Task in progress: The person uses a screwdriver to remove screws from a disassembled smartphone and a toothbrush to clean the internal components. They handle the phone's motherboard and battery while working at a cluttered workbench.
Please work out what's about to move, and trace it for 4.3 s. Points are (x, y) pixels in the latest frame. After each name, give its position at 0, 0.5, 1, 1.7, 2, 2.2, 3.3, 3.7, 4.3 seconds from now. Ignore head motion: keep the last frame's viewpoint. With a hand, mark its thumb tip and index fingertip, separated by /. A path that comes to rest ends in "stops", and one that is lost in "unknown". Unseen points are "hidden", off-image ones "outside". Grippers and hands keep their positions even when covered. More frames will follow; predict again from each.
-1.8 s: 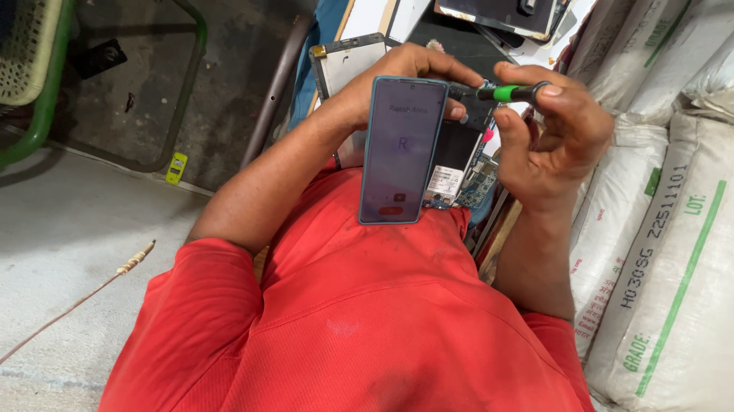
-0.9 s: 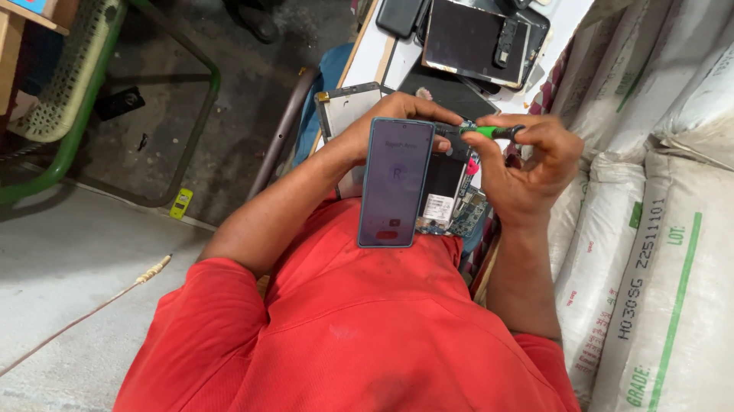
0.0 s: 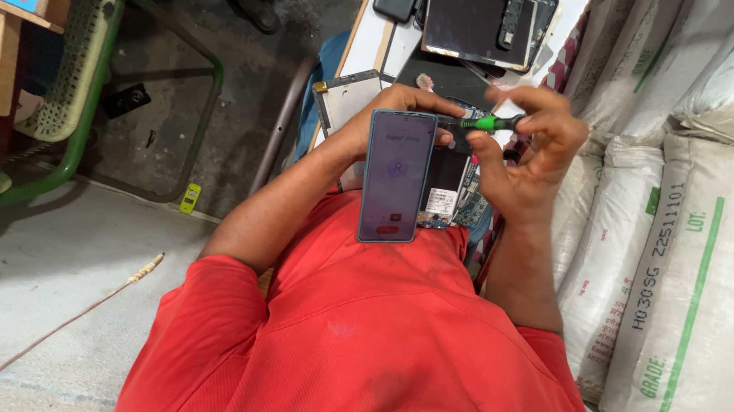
green and black screwdriver: (486, 124) (480, 132) (485, 133) (476, 131) (518, 153) (486, 190) (493, 191) (529, 180) (452, 160)
opened smartphone with white label: (447, 172) (445, 172) (448, 172) (447, 176) (455, 173) (445, 154) (315, 60) (298, 108) (294, 105)
smartphone in teal case: (397, 176) (397, 174) (400, 170) (401, 172) (403, 172) (397, 165) (446, 182) (439, 164) (439, 164)
left hand: (450, 144)/(463, 113) (450, 143)/(463, 112) (453, 142)/(464, 113) (453, 136)/(462, 120) (451, 137)/(461, 113) (431, 124)/(438, 97) (257, 30)/(275, 24) (261, 50)/(293, 55) (247, 59)/(298, 60)
right hand: (471, 134)/(528, 128) (459, 132)/(520, 139) (468, 140)/(520, 140) (454, 133)/(511, 136) (488, 148)/(532, 133) (460, 166)/(465, 144) (462, 186)/(468, 166) (524, 170)/(516, 166) (447, 164)/(447, 147)

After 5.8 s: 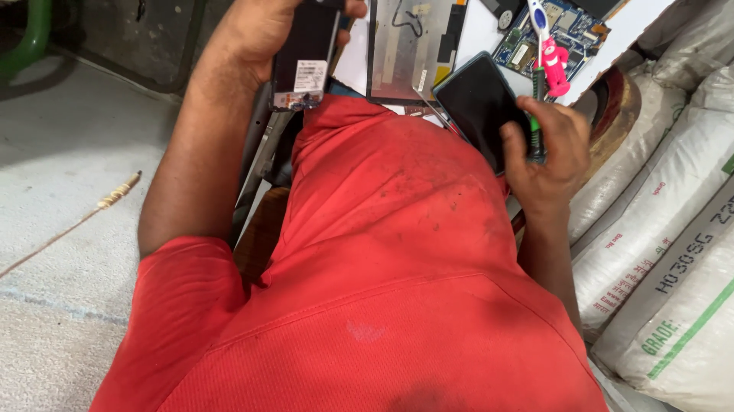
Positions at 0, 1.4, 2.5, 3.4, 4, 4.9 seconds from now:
green and black screwdriver: (534, 121) (466, 98) (594, 107) (569, 92) (568, 92) (637, 104)
opened smartphone with white label: (309, 40) (339, 53) (442, 86) (450, 93) (449, 93) (463, 103)
left hand: outside outside (499, 43)/(507, 37) outside (480, 2)/(496, 2) (496, 68)/outside
right hand: (503, 124)/(528, 95) (454, 95)/(452, 82) (637, 108)/(598, 103) (555, 101)/(598, 88) (553, 102)/(596, 89) (625, 111)/(733, 149)

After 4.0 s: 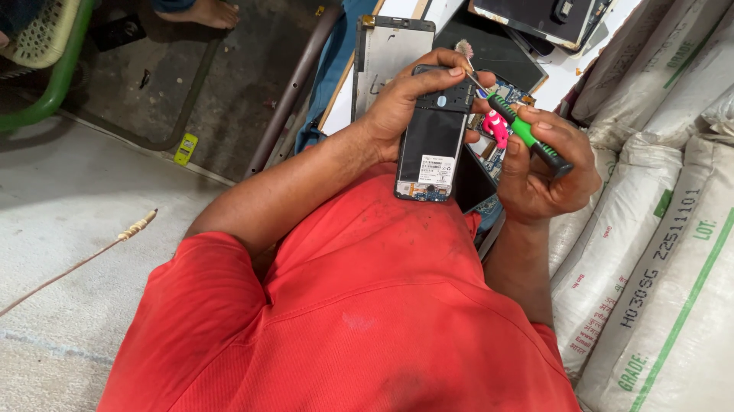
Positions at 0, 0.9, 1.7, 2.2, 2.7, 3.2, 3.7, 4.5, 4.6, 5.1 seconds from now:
green and black screwdriver: (523, 129) (570, 134) (556, 125) (515, 110) (529, 101) (542, 114) (524, 93) (453, 59) (440, 59) (479, 102)
opened smartphone with white label: (435, 134) (446, 141) (446, 140) (441, 138) (446, 145) (448, 148) (427, 135) (400, 121) (394, 118) (359, 95)
left hand: (455, 70)/(466, 70) (470, 114)/(500, 66) (460, 122)/(498, 69) (457, 116)/(485, 72) (457, 122)/(486, 81) (462, 118)/(490, 80) (437, 98)/(459, 56) (401, 82)/(414, 57) (396, 81)/(408, 51) (358, 47)/(364, 40)
right hand: (513, 137)/(543, 127) (563, 139)/(638, 163) (545, 134)/(615, 152) (502, 121)/(569, 121) (505, 105)/(580, 108) (515, 111)/(603, 107) (505, 93)/(588, 98) (426, 62)/(494, 63) (421, 65)/(486, 67) (463, 97)/(519, 104)

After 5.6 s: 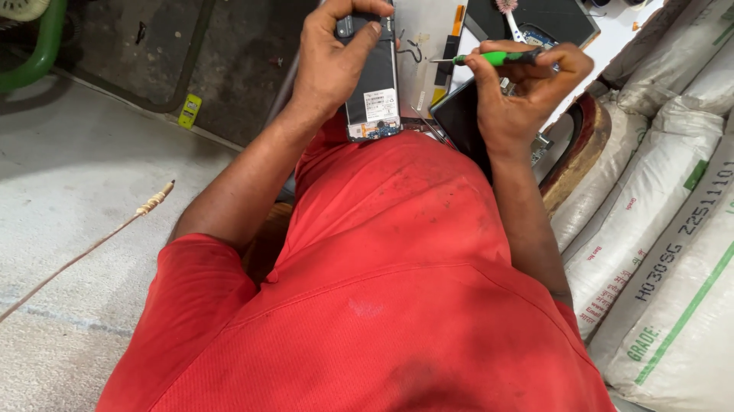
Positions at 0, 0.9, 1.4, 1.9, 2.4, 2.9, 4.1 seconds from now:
green and black screwdriver: (493, 58) (612, 50) (616, 45) (579, 65) (566, 69) (559, 70) (552, 69)
opened smartphone with white label: (370, 74) (435, 87) (441, 85) (439, 88) stops
left hand: (378, 25)/(387, 13) (458, 58)/(471, 48) (466, 55)/(472, 52) (455, 35)/(466, 35) stops
right hand: (477, 55)/(540, 57) (583, 39)/(678, 45) (586, 37)/(690, 45) (543, 57)/(646, 83) (535, 63)/(632, 92) (529, 65)/(620, 90) (526, 65)/(611, 92)

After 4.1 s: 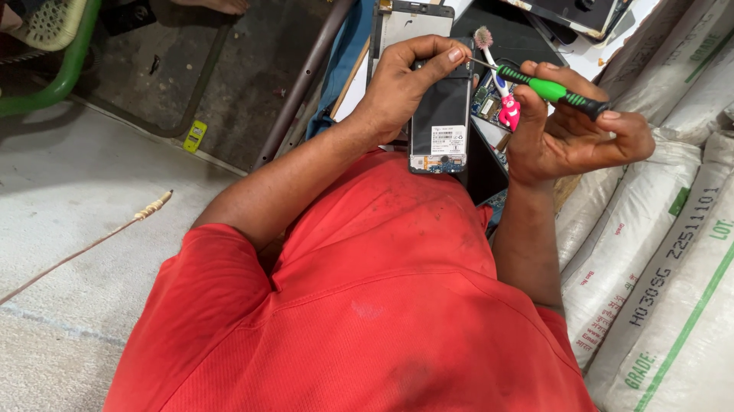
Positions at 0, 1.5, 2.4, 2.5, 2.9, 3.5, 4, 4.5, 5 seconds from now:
green and black screwdriver: (547, 89) (521, 96) (501, 86) (493, 83) (498, 87) (484, 94) (479, 98) (487, 109) (496, 94)
opened smartphone with white label: (442, 109) (437, 103) (437, 104) (435, 106) (438, 109) (426, 132) (432, 130) (423, 141) (424, 130)
left hand: (455, 57)/(468, 56) (424, 37)/(458, 31) (415, 31)/(462, 39) (413, 31)/(459, 38) (417, 29)/(463, 40) (409, 56)/(445, 66) (416, 63)/(442, 71) (416, 73)/(440, 71) (431, 68)/(445, 68)
right hand: (524, 85)/(599, 110) (496, 98)/(574, 105) (481, 99)/(551, 95) (476, 93)/(540, 89) (463, 85)/(534, 88) (462, 104)/(524, 91) (467, 106)/(514, 95) (475, 116)/(532, 106) (483, 104)/(545, 100)

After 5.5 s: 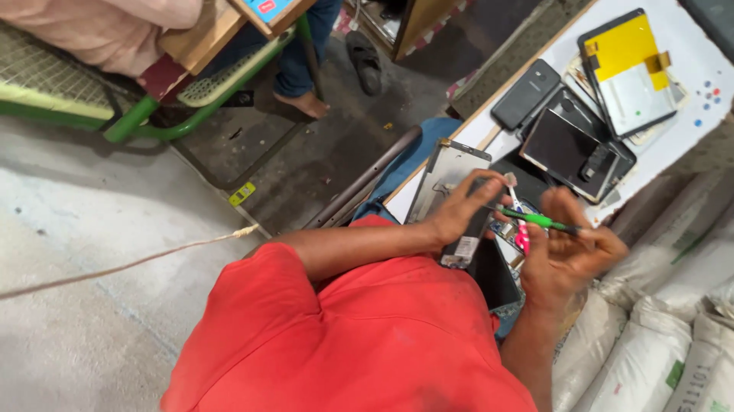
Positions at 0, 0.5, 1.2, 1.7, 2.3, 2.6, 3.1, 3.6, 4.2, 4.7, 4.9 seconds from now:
green and black screwdriver: (538, 220) (533, 221) (539, 217) (534, 212) (529, 223) (548, 226) (655, 314) (632, 297) (557, 193) (548, 189) (650, 226)
opened smartphone with white label: (471, 223) (476, 225) (483, 216) (470, 221) (471, 222) (486, 224) (535, 247) (534, 259) (485, 219) (490, 218) (487, 183)
left hand: (491, 184)/(501, 182) (500, 172)/(514, 179) (498, 172)/(510, 177) (494, 176)/(503, 178) (496, 182)/(504, 183) (509, 175)/(522, 183) (537, 175)/(585, 200) (544, 191)/(590, 221) (499, 161)/(529, 179) (502, 167)/(526, 172) (510, 163)/(513, 142)
right hand: (528, 221)/(576, 238) (524, 222)/(577, 240) (522, 216)/(578, 239) (523, 209)/(571, 228) (521, 223)/(562, 243) (529, 213)/(580, 240) (636, 294)/(717, 360) (617, 281)/(691, 338) (541, 194)/(595, 207) (528, 186)/(583, 204) (631, 216)/(696, 239)

